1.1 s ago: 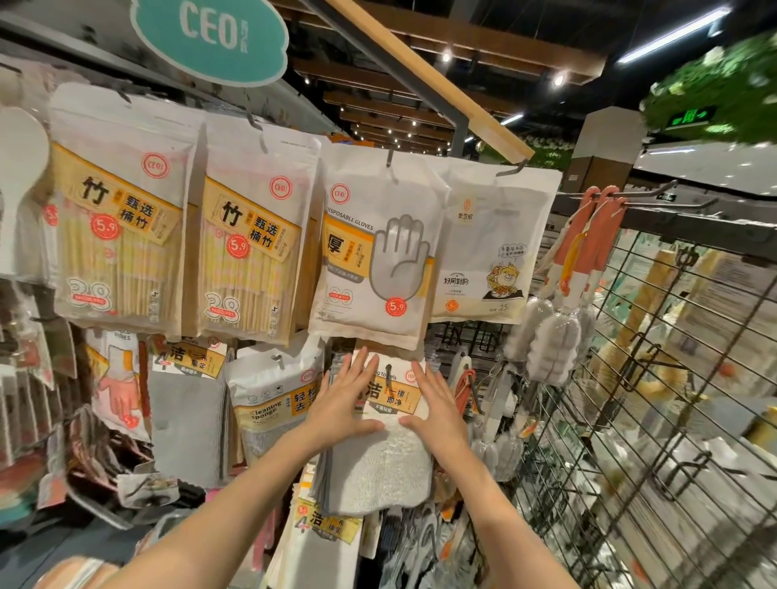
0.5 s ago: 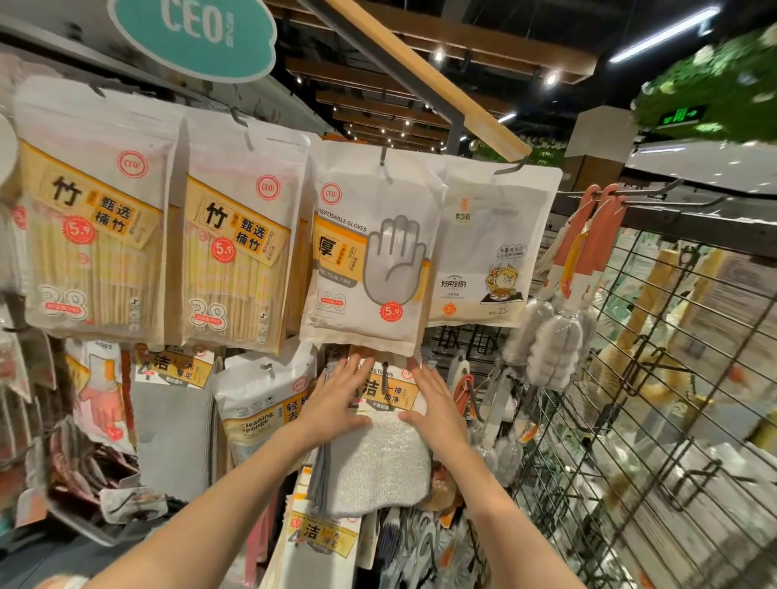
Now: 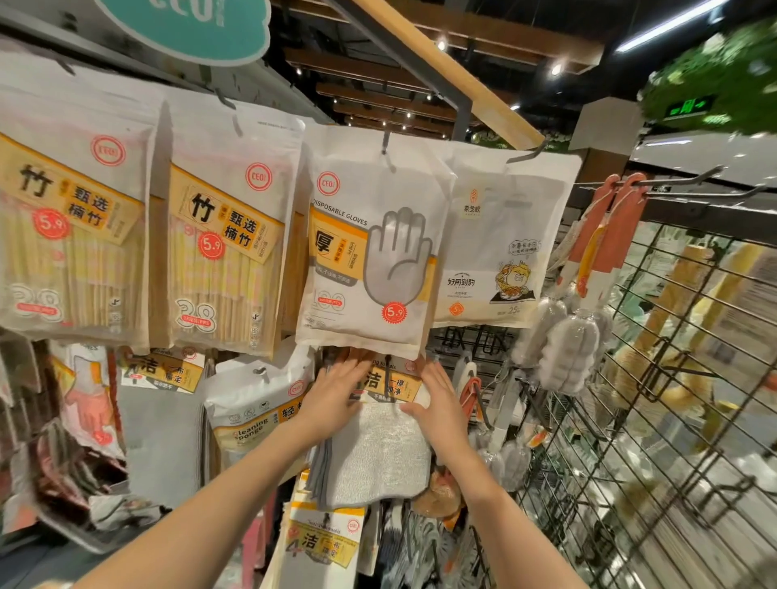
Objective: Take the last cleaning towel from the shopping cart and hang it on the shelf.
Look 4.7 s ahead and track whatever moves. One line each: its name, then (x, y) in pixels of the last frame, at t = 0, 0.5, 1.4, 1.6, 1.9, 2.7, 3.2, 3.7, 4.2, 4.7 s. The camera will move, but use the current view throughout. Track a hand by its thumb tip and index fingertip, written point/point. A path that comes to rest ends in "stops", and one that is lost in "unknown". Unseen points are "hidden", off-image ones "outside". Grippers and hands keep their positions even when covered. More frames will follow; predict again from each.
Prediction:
grey-edged cleaning towel pack: (378, 432) (380, 426) (380, 422) (380, 421) (375, 412) stops
white cleaning cloth pack with yellow label: (318, 555) (318, 555) (318, 555) (318, 555) (318, 555) (316, 578) (320, 566) (323, 559) (325, 557) (331, 554)
left hand: (360, 396)/(369, 353) (362, 390)/(366, 368) (359, 420)/(369, 359) (344, 463)/(363, 400) (319, 552)/(321, 471) (313, 569)/(306, 495) (323, 543)/(319, 477) (328, 528)/(324, 470) (325, 521)/(312, 523) (334, 583)/(315, 506)
right hand: (401, 404)/(414, 358) (401, 395)/(416, 348) (403, 432)/(422, 371) (386, 475)/(406, 411) (348, 550)/(369, 482) (325, 572)/(352, 508) (327, 555)/(356, 491) (328, 537)/(355, 486) (329, 542)/(357, 488) (318, 575)/(354, 506)

